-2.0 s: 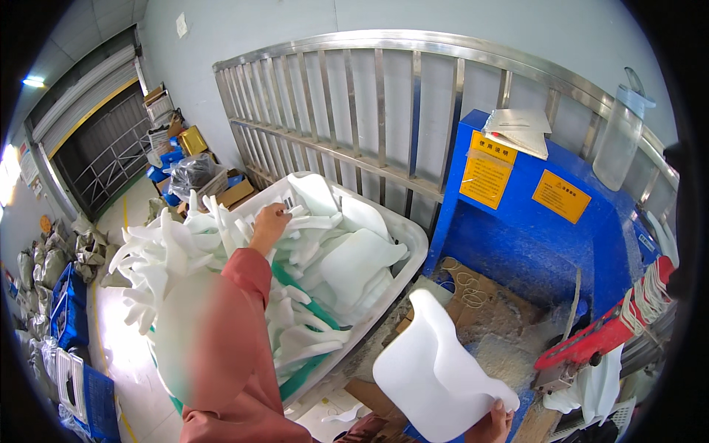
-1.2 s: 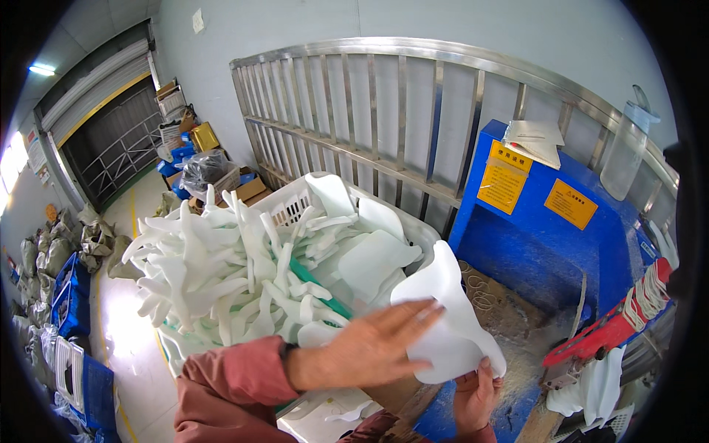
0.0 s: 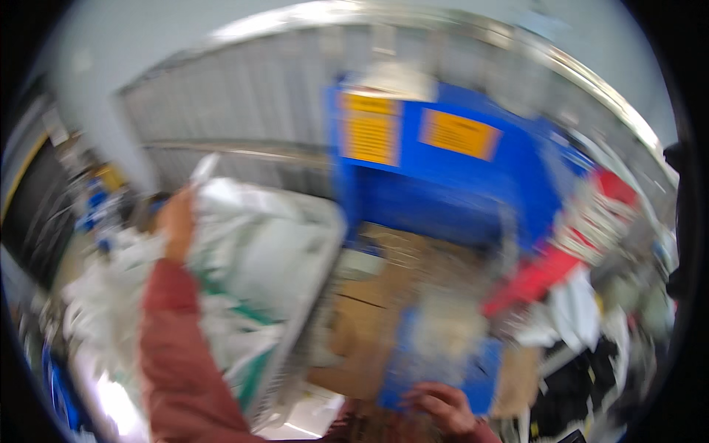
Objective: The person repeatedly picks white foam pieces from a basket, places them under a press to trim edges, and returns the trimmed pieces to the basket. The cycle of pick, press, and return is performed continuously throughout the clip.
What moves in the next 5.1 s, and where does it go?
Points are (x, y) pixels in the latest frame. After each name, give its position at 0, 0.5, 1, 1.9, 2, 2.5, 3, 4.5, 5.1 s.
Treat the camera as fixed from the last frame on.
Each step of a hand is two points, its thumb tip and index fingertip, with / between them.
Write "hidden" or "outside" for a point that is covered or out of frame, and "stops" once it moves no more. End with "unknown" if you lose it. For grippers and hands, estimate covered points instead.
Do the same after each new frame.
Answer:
white winged foam panel: (206, 173) (278, 255) stops
white winged foam panel: (578, 307) (578, 307) (575, 298) (456, 410) (437, 395) (428, 387) (399, 366) (453, 346) (461, 350)
right hand: (419, 397)/(409, 386) (479, 399)/(468, 395) (567, 329)/(573, 317) outside/(478, 438) (486, 431)/(493, 411) (468, 378)/(468, 374) (452, 353)/(444, 349) (499, 336)/(495, 330) (507, 343)/(502, 330)

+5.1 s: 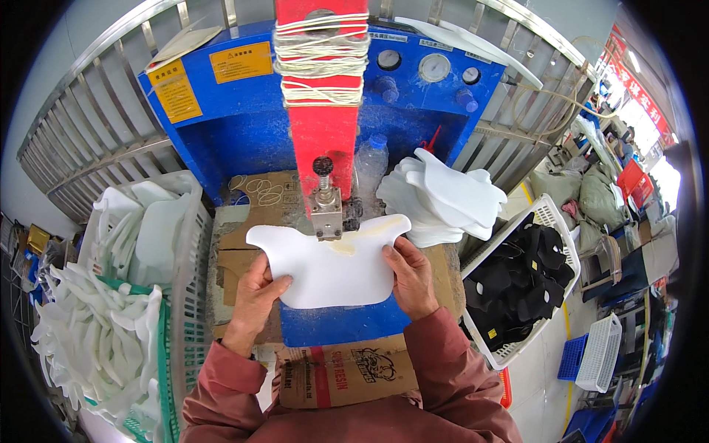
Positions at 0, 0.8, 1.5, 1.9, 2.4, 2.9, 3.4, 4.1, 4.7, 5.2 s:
white winged foam panel: (332, 267) (341, 271) (365, 280) (374, 282) (389, 287) (404, 291) (376, 310) (358, 323) stops
curved white foam strip: hidden hidden hidden hidden hidden hidden hidden (150, 346) (342, 375) (359, 350)
left hand: (288, 279)/(284, 249) (298, 282)/(291, 250) (322, 287)/(317, 254) (332, 289)/(328, 256) (347, 291)/(344, 260) (363, 297)/(363, 271) (247, 354)/(234, 324) (127, 365)/(116, 345) (328, 383)/(338, 358) (337, 357)/(348, 336)
right hand: (386, 249)/(377, 237) (397, 252)/(387, 240) (420, 265)/(411, 251) (429, 268)/(421, 253) (442, 276)/(434, 262) (453, 286)/(446, 274) (425, 301)/(423, 303) (394, 317)/(389, 311) (352, 392)/(337, 374) (373, 369)/(353, 349)

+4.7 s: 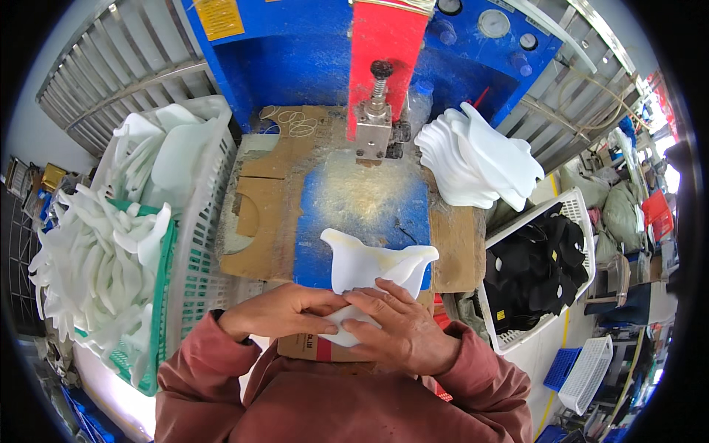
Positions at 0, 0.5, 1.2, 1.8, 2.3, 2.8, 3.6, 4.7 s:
white winged foam panel: (374, 268) (374, 268) (372, 264) (364, 275) (365, 279) (363, 280) (365, 282) (375, 283)
curved white foam strip: (352, 323) (374, 300) (371, 272) (369, 264) (372, 265) (370, 265) (371, 264) (379, 262)
left hand: (335, 330)/(350, 304) (349, 303)/(363, 283) (318, 250)/(320, 240) (320, 244)/(321, 234) (322, 244)/(318, 238) (322, 243)/(317, 240) (357, 258)/(358, 247) (361, 264)/(357, 252)
right hand: (358, 345)/(348, 321) (384, 323)/(368, 296) (384, 301)/(378, 267) (380, 285)/(376, 255) (375, 284)/(371, 256) (374, 281)/(372, 257) (388, 273)/(385, 258) (419, 257)/(418, 250)

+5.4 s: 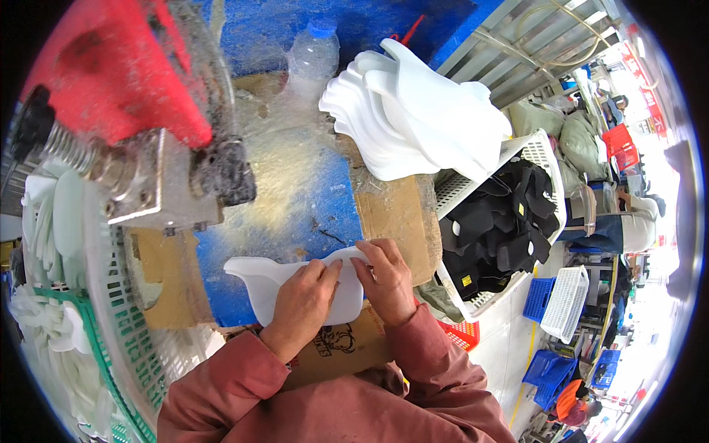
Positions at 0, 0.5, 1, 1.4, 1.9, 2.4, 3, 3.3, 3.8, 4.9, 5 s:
white winged foam panel: (299, 290) (300, 291) (299, 291) (300, 290) (317, 277) (324, 285) (228, 278) (64, 230) (69, 205) (62, 235) (62, 235)
curved white foam strip: (295, 272) (296, 273) (296, 272) (295, 271) (304, 263) (312, 276) (218, 279) (74, 217) (79, 193) hidden hidden
white winged foam panel: (445, 111) (445, 111) (445, 111) (445, 111) (445, 111) (445, 111) (445, 111) (445, 111) (442, 117) (307, 302) (285, 287)
left hand: (332, 284)/(337, 264) (331, 287)/(337, 264) (329, 286)/(336, 263) (329, 286)/(336, 263) (332, 272)/(336, 250) (301, 285)/(292, 238) (169, 315)/(173, 284) (54, 315)/(39, 264) (57, 250)/(46, 211) (262, 304)/(265, 260) (244, 308)/(231, 258)
right hand: (360, 259)/(359, 247) (372, 256)/(373, 251) (370, 250)/(372, 246) (371, 247)/(374, 243) (379, 236)/(377, 233) (373, 278)/(366, 264) (338, 292)/(331, 255) (442, 225)/(441, 206) (453, 156)/(456, 133) (383, 336)/(372, 333) (372, 327)/(363, 316)

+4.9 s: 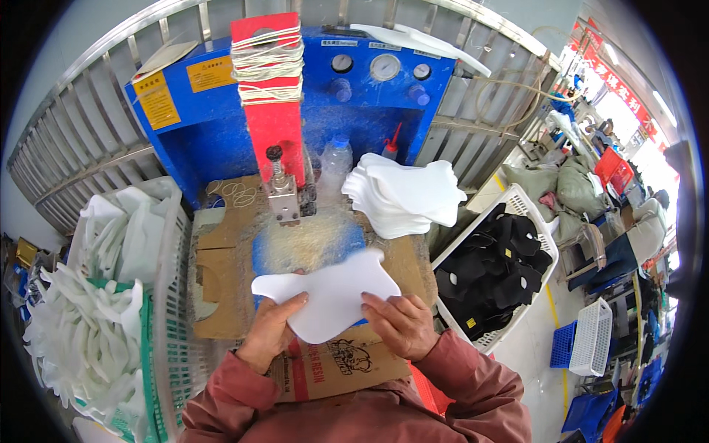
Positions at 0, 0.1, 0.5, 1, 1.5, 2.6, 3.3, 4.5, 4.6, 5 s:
white winged foam panel: (329, 297) (316, 286) (278, 302) (246, 286) (267, 271) (286, 253) (308, 259) (350, 271) (353, 272) (364, 276)
left hand: (300, 294)/(302, 275) (286, 299)/(280, 272) (243, 314)/(239, 281) (212, 293)/(207, 269) (227, 277)/(226, 254) (243, 254)/(242, 239) (265, 257)/(264, 242) (306, 268)/(308, 247) (310, 268)/(311, 250) (324, 272)/(325, 261)
right hand: (381, 320)/(370, 308) (372, 313)/(364, 295) (318, 277)/(314, 266) (292, 259)/(286, 247) (314, 250)/(310, 237) (333, 229)/(329, 221) (359, 241)/(353, 229) (401, 257)/(396, 244) (405, 259)/(399, 246) (414, 268)/(410, 260)

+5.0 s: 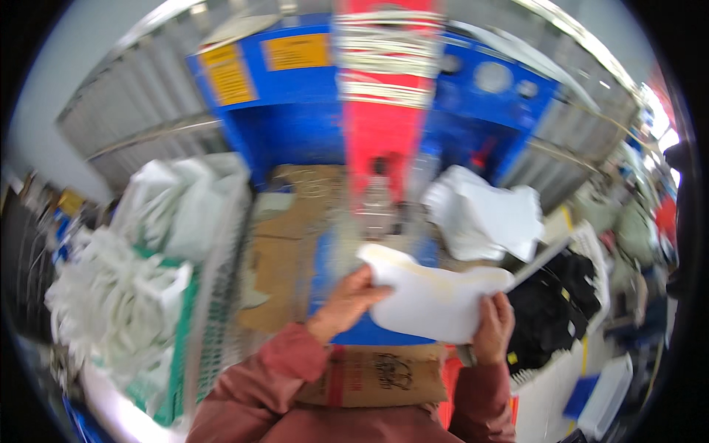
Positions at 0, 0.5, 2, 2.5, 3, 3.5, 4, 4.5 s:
white winged foam panel: (432, 299) (396, 318) (378, 321) (378, 319) (373, 327) stops
curved white foam strip: (172, 288) (172, 288) (363, 332) (374, 330) (377, 322) stops
left hand: (393, 290)/(395, 277) (280, 338)/(275, 308) (342, 357)/(348, 339) (323, 319)/(322, 306) (326, 305)/(324, 298) (327, 304)/(324, 301) (326, 302)/(322, 297) (364, 315)/(366, 309)
right hand: (482, 300)/(480, 291) (450, 314)/(447, 310) (383, 366)/(380, 330) (391, 352)/(386, 321) (384, 342)/(377, 314) (382, 338)/(374, 317) (383, 330)/(376, 317) (394, 327)/(386, 314)

